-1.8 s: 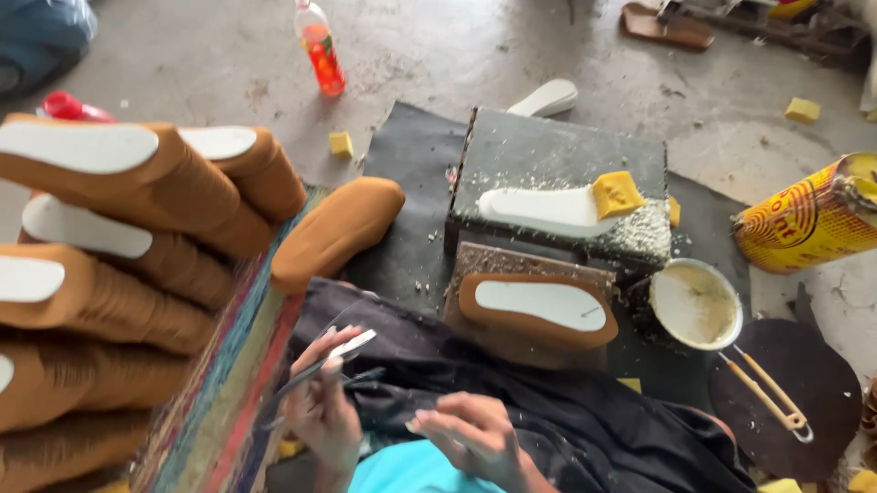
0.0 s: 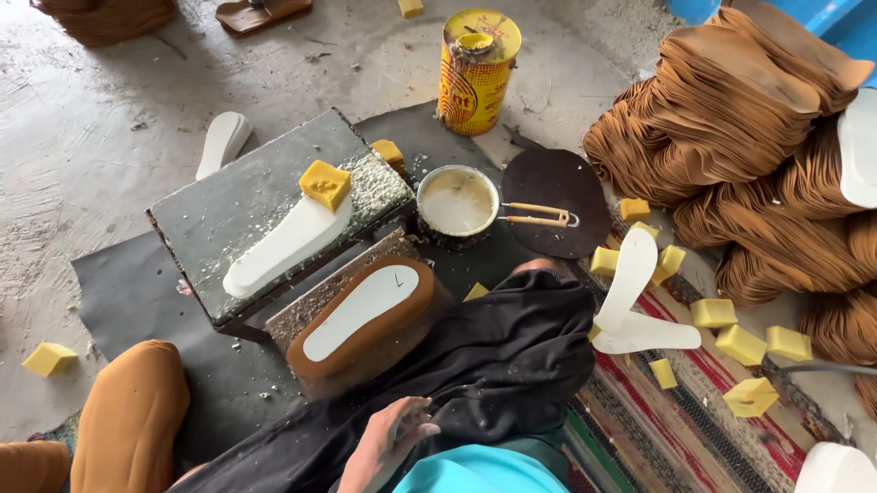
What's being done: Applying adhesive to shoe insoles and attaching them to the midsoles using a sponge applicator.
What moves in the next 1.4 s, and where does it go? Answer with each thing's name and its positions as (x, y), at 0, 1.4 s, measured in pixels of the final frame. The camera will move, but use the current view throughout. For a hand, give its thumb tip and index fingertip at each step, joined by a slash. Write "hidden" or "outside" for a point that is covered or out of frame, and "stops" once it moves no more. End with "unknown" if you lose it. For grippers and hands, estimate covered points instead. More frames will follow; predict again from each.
left hand: (437, 436)/(434, 408) (366, 438)/(365, 436)

